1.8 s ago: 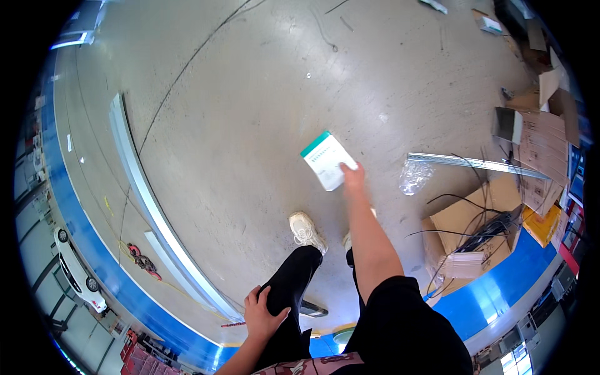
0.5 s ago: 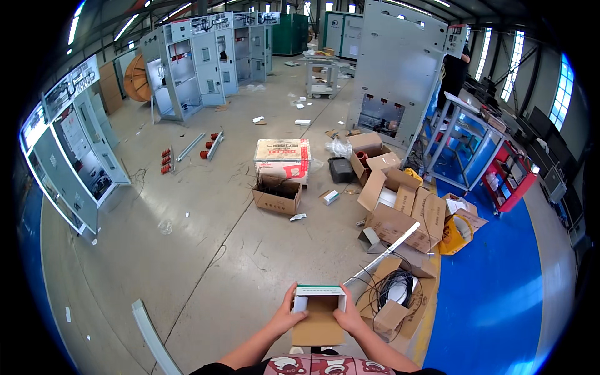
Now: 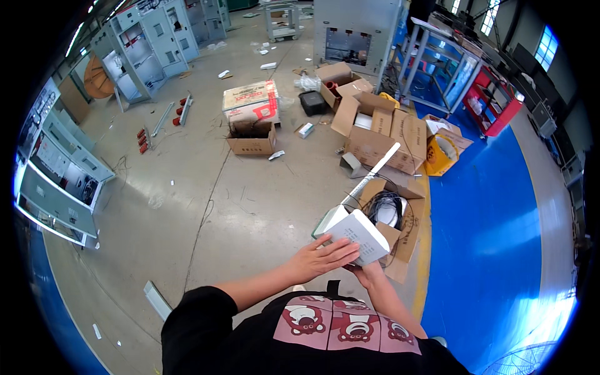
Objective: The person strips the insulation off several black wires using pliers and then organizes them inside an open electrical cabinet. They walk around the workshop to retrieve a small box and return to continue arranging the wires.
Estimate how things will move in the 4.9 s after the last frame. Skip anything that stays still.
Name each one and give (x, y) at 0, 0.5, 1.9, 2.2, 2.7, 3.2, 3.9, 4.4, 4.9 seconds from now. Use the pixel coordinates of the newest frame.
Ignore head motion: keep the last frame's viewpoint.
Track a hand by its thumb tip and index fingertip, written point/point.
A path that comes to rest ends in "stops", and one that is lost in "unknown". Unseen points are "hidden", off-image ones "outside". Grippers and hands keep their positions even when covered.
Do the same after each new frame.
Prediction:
small white and green carton: (352, 234) (424, 258) (465, 223) (445, 219) (366, 237) (326, 204) (307, 178) stops
grey open cardboard tray: (351, 163) (351, 163) (351, 163) (351, 163) (351, 163) (351, 163) (353, 163) (332, 191) (411, 162)
left hand: (331, 260)/(356, 254) (434, 268)/(455, 265) (478, 221)/(474, 200) (451, 223)/(444, 204) (363, 241)/(343, 237) (316, 244)/(304, 236) (297, 238)/(295, 233) (314, 246)/(312, 243) (315, 200)/(314, 198)
right hand: (356, 243)/(350, 238) (450, 262)/(442, 253) (482, 225)/(483, 215) (462, 222)/(464, 209) (371, 240)/(367, 239) (330, 206)/(329, 202) (358, 167)/(362, 163) (347, 199)/(345, 202) (422, 189)/(421, 183)

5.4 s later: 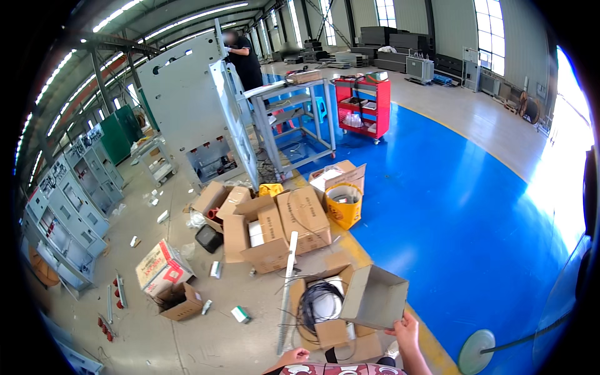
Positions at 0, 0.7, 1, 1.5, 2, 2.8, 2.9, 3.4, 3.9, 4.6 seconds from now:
grey open cardboard tray: (376, 297) (441, 235) (454, 218) (457, 178) (435, 139) (424, 102) (422, 98) (420, 84) (415, 80) (405, 73)
left hand: (308, 355)/(308, 352) (400, 282)/(398, 281) (418, 242)/(418, 241) (446, 178)/(443, 185) (435, 139)/(423, 149) (424, 104)/(415, 108) (423, 101)/(414, 104) (420, 86)/(414, 89) (416, 81)/(411, 86) (407, 74)/(402, 78)
right hand: (396, 320)/(394, 310) (463, 251)/(458, 245) (471, 230)/(467, 226) (472, 192)/(468, 189) (449, 144)/(445, 143) (434, 103)/(431, 103) (431, 99)/(429, 99) (429, 87)/(428, 87) (422, 80)/(421, 80) (412, 73)/(410, 73)

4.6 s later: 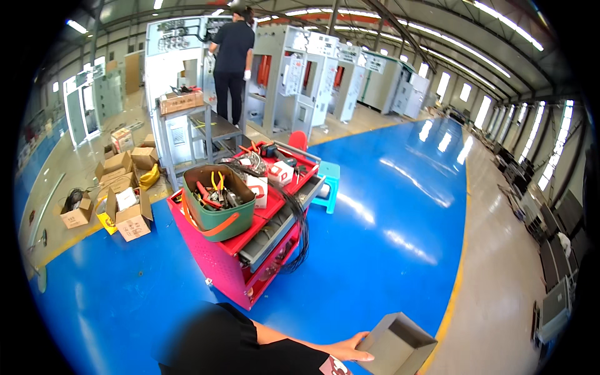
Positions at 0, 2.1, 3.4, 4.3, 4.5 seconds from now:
grey open cardboard tray: (397, 346) (390, 151) (350, 111) (318, 105) (308, 105)
left hand: (371, 356)/(370, 333) (388, 155)/(381, 160) (348, 117)/(347, 120) (322, 107)/(319, 109) (312, 107)/(310, 109)
right hand: outside/(414, 371) (429, 113)/(430, 109) (359, 109)/(358, 109) (325, 95)/(324, 96) (315, 95)/(314, 95)

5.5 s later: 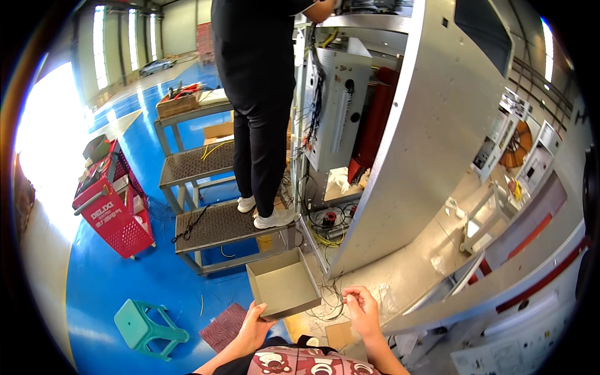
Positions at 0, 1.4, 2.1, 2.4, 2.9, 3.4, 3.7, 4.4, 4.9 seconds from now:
grey open cardboard tray: (283, 284) (288, 212) (236, 227) (217, 222) (221, 210) (221, 210) (221, 210) hidden hidden
bundle of black wires: (316, 97) (316, 97) (316, 97) (317, 95) (317, 94) (318, 92) (329, 99) (331, 101) (318, 101)
left hand: (263, 306)/(269, 297) (270, 236)/(276, 236) (231, 249)/(233, 253) (217, 237)/(215, 245) (219, 237)/(221, 239) (256, 235)/(257, 232) (283, 204)/(284, 201) (332, 111)/(336, 117) (321, 106)/(321, 113)
right hand: (349, 297)/(346, 292) (328, 218)/(325, 215) (320, 179)/(318, 179) (314, 161)/(316, 159) (326, 113)/(333, 108) (312, 96)/(313, 97) (327, 92)/(325, 95) (342, 99)/(333, 99) (334, 106)/(331, 110)

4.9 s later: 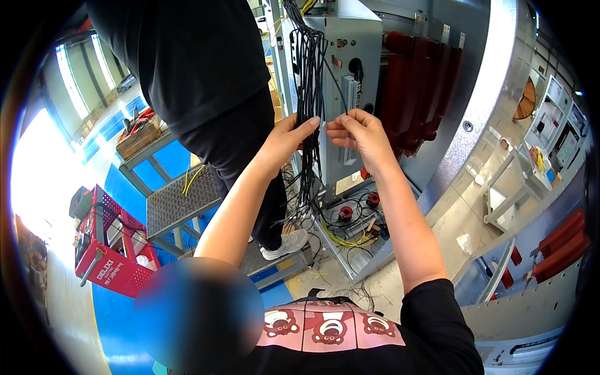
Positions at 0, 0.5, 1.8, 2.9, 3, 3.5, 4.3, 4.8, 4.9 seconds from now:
bundle of black wires: (309, 117) (304, 121) (315, 120) (336, 96) (338, 95) (337, 110) (319, 111) (337, 117) (332, 114)
left hand: (316, 119)/(318, 128) (313, 118)/(316, 131) (339, 117)/(341, 126) (352, 107)/(350, 119) (351, 111)/(349, 121) (352, 110)/(351, 121) (335, 99)/(334, 110) (349, 110)/(347, 120) (346, 110)/(345, 120)
right hand: (340, 115)/(334, 120) (344, 118)/(341, 127) (339, 137)/(328, 152) (356, 151)/(353, 166) (355, 153)/(351, 167) (362, 153)/(344, 157) (366, 200)/(353, 201) (359, 201)/(353, 221) (357, 212)/(351, 234)

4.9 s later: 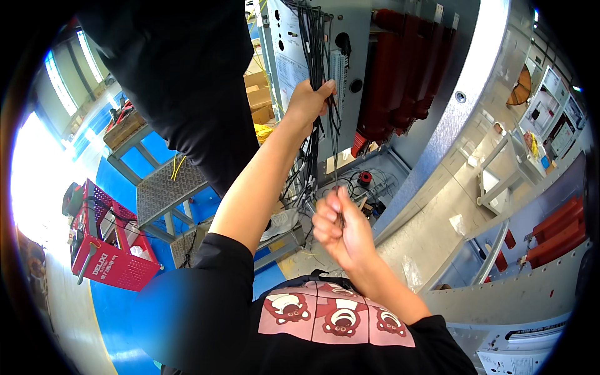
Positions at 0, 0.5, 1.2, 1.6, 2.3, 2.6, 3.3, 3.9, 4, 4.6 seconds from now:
bundle of black wires: (317, 82) (309, 83) (300, 85) (309, 92) (305, 95) (305, 95) (312, 101) (324, 101) (326, 103) (323, 98)
left hand: (335, 82)/(333, 93) (306, 79)/(315, 87) (306, 82)/(311, 90) (316, 94)/(311, 94) (324, 98)/(313, 107) (329, 108)/(314, 112) (334, 102)/(333, 109) (343, 103)/(339, 111) (345, 105)/(340, 111) (343, 98)/(340, 107)
right hand: (346, 187)/(341, 209) (355, 192)/(339, 194) (303, 105)/(309, 109) (301, 124)/(307, 129) (318, 128)/(326, 138) (318, 135)/(330, 142) (326, 130)/(326, 153) (343, 148)/(341, 166) (345, 148)/(343, 166) (347, 151)/(340, 161)

